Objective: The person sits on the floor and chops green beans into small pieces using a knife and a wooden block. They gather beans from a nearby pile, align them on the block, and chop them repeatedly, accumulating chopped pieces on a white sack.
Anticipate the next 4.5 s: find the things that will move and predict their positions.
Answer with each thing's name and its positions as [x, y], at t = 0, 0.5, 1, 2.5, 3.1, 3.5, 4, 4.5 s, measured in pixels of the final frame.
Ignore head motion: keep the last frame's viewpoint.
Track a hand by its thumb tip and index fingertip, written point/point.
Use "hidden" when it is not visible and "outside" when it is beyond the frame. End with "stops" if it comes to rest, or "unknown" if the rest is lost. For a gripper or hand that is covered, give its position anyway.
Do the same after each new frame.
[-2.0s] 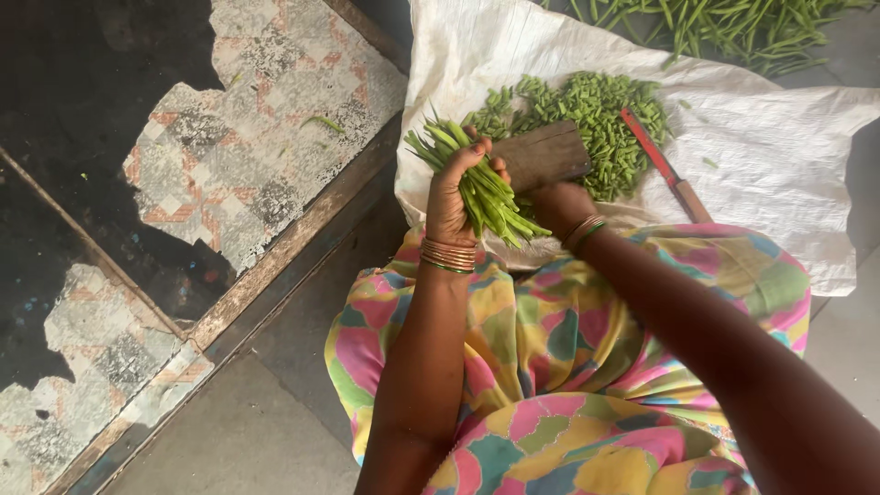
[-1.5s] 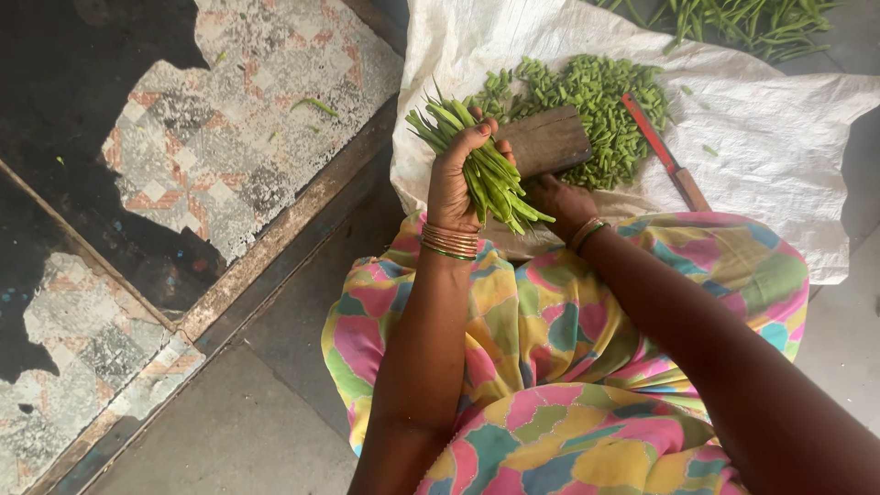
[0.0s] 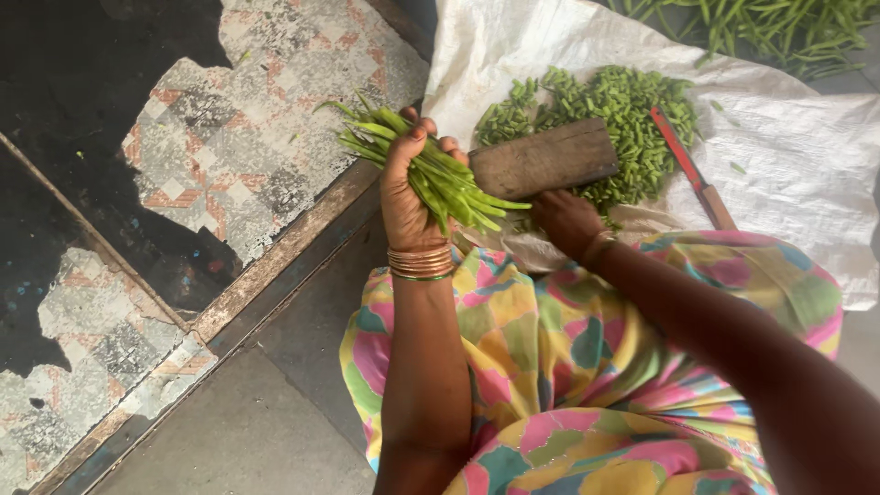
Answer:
bunch of green beans: [428, 168] [389, 160] [421, 162] [487, 178] [509, 183] [527, 184] [534, 201] [514, 198]
left hand: [416, 136]/[409, 115] [371, 125]/[364, 109] [416, 134]/[412, 110] [479, 134]/[486, 130] [518, 167]/[528, 158] [545, 168]/[548, 164] [551, 182]/[549, 177] [515, 181]/[520, 181]
right hand: [538, 225]/[536, 219] [493, 126]/[490, 120] [570, 87]/[567, 85] [531, 224]/[511, 224] [619, 164]/[612, 164] [556, 183]/[567, 179] [555, 214]/[574, 202] [540, 217]/[549, 185]

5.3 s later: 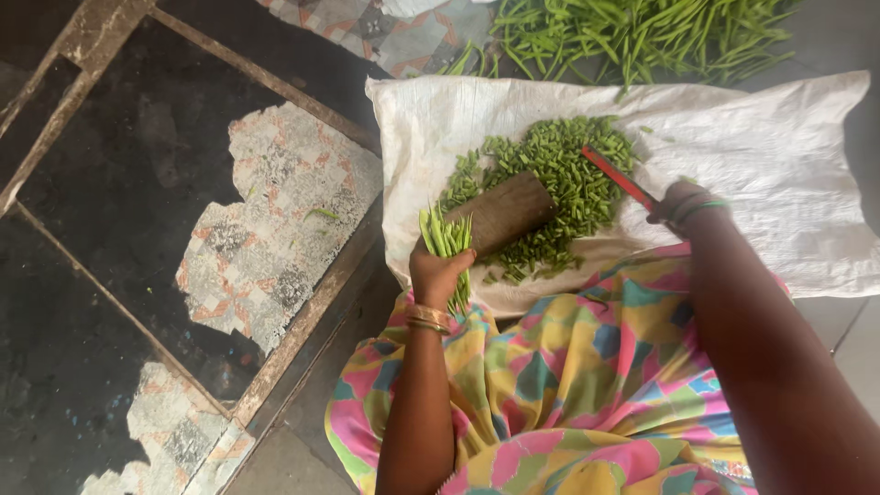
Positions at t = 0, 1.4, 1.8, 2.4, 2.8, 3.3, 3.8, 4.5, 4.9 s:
bunch of green beans: [447, 250] [479, 212] [486, 219] [478, 213] [482, 215] [479, 215] [476, 215] stops
red-bladed knife: [641, 195] [512, 196] [546, 171] [508, 166] [528, 140] [504, 162] [479, 157] [485, 158] [506, 168]
left hand: [472, 248]/[458, 233] [489, 226]/[485, 197] [474, 220]/[471, 208] [493, 227]/[465, 207] [476, 231]/[467, 207] [470, 232]/[467, 203] [466, 224]/[464, 205] [465, 227]/[462, 204] [486, 228]/[460, 202]
right hand: [647, 220]/[671, 203] [492, 210]/[497, 196] [523, 182]/[523, 178] [514, 223]/[518, 216] [517, 203]/[524, 196] [505, 216]/[511, 199] [498, 213]/[503, 202] [479, 217]/[486, 198] [533, 213]/[513, 229]

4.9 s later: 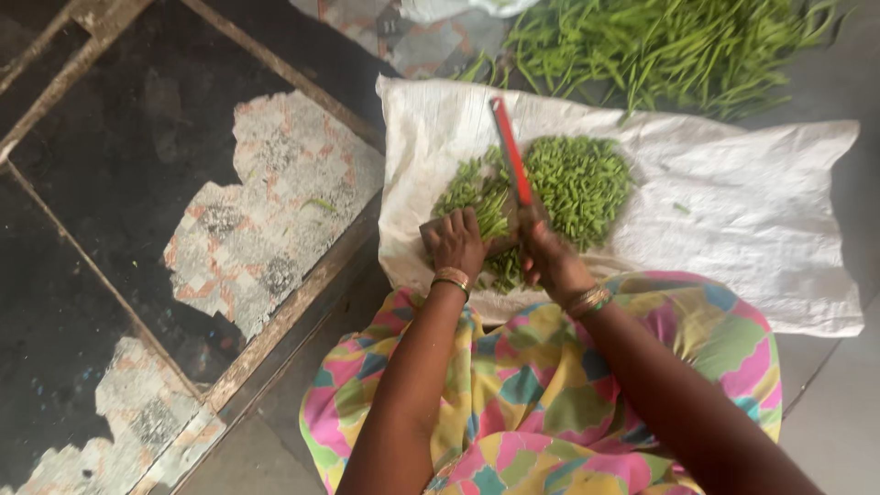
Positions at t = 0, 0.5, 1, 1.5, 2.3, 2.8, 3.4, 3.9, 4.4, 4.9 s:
red-bladed knife: [520, 179] [527, 198] [526, 253] [538, 207] [506, 179] [519, 212] [525, 253] [512, 248] [503, 232] [502, 231]
right hand: [542, 225]/[521, 239] [535, 245]/[533, 258] [544, 291]/[554, 283] [536, 253]/[539, 254] [507, 232]/[523, 218] [516, 249]/[528, 240] [529, 277]/[541, 273] [533, 273]/[536, 284] [516, 269]/[529, 256] [514, 275]/[524, 266]

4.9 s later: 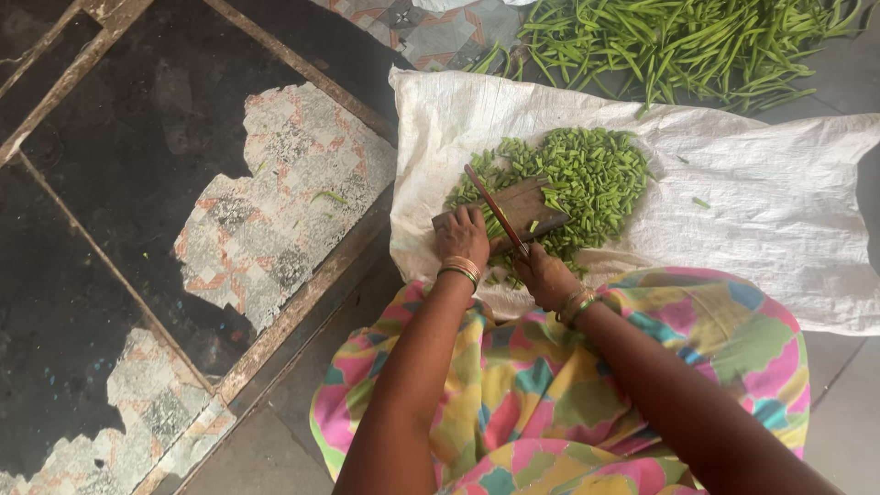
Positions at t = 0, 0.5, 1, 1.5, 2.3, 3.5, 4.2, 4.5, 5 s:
red-bladed knife: [505, 223] [500, 219] [514, 240] [510, 243] [516, 235] [525, 250] [502, 224] [500, 233] [501, 232]
right hand: [517, 266]/[526, 257] [511, 259]/[521, 248] [515, 260]/[514, 251] [518, 261]/[526, 254] [521, 258]/[535, 254] [539, 268]/[545, 267] [523, 267]/[532, 257] [515, 264]/[530, 258] [515, 263]/[529, 254]

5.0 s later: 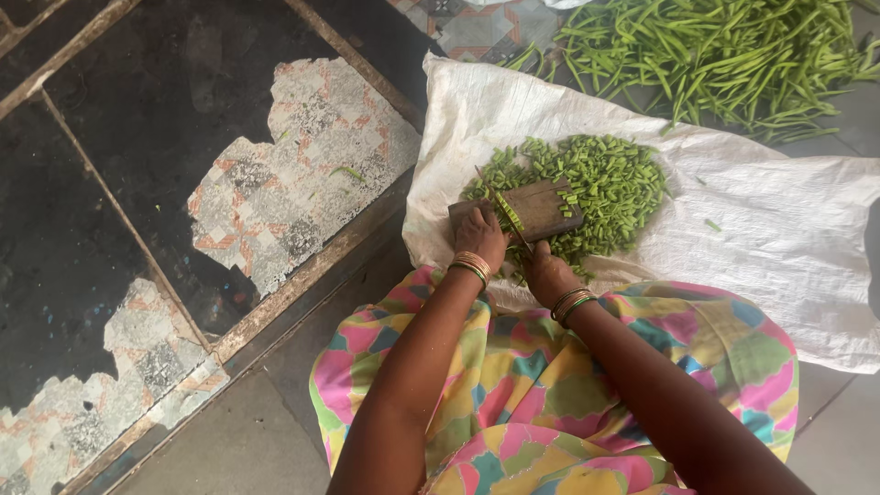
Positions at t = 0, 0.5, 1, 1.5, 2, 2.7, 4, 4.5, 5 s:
red-bladed knife: [514, 230] [526, 245] [528, 246] [550, 234] [516, 217] [514, 217] [512, 220] [519, 239] [515, 238]
left hand: [502, 236]/[484, 212] [487, 225]/[481, 222] [487, 221]/[481, 214] [491, 221]/[482, 199] [507, 226]/[494, 201] [497, 224]/[495, 216] stops
right hand: [524, 261]/[538, 254] [538, 274]/[552, 270] [532, 275]/[548, 270] [556, 253]/[572, 252] [528, 264]/[541, 258] [527, 254]/[539, 249] [523, 266]/[538, 261] [534, 253]/[533, 268] [523, 265]/[537, 262]

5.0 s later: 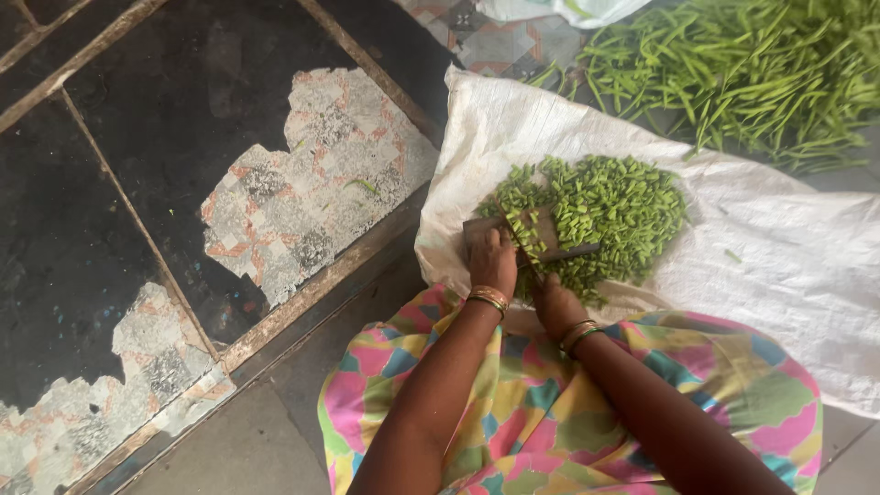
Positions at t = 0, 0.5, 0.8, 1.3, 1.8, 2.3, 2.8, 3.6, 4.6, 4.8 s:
red-bladed knife: [525, 254] [539, 239] [534, 255] [522, 246] [631, 227] [587, 212] [612, 218] [605, 221] [594, 220] [583, 225]
left hand: [510, 245]/[502, 231] [523, 244]/[515, 229] [515, 245]/[513, 241] [508, 246]/[506, 244] [503, 245]/[505, 247] [533, 286]/[518, 263] [523, 275]/[529, 267] [530, 278]/[533, 277] [519, 259]/[516, 249] [508, 223]/[514, 214]
right hand: [532, 283]/[547, 280] [545, 281]/[558, 276] [537, 283]/[556, 280] [532, 279]/[547, 277] [614, 265]/[616, 274] [584, 258]/[607, 252] [599, 256]/[615, 263] [591, 258]/[610, 262] [585, 259]/[603, 264] [580, 266]/[595, 273]

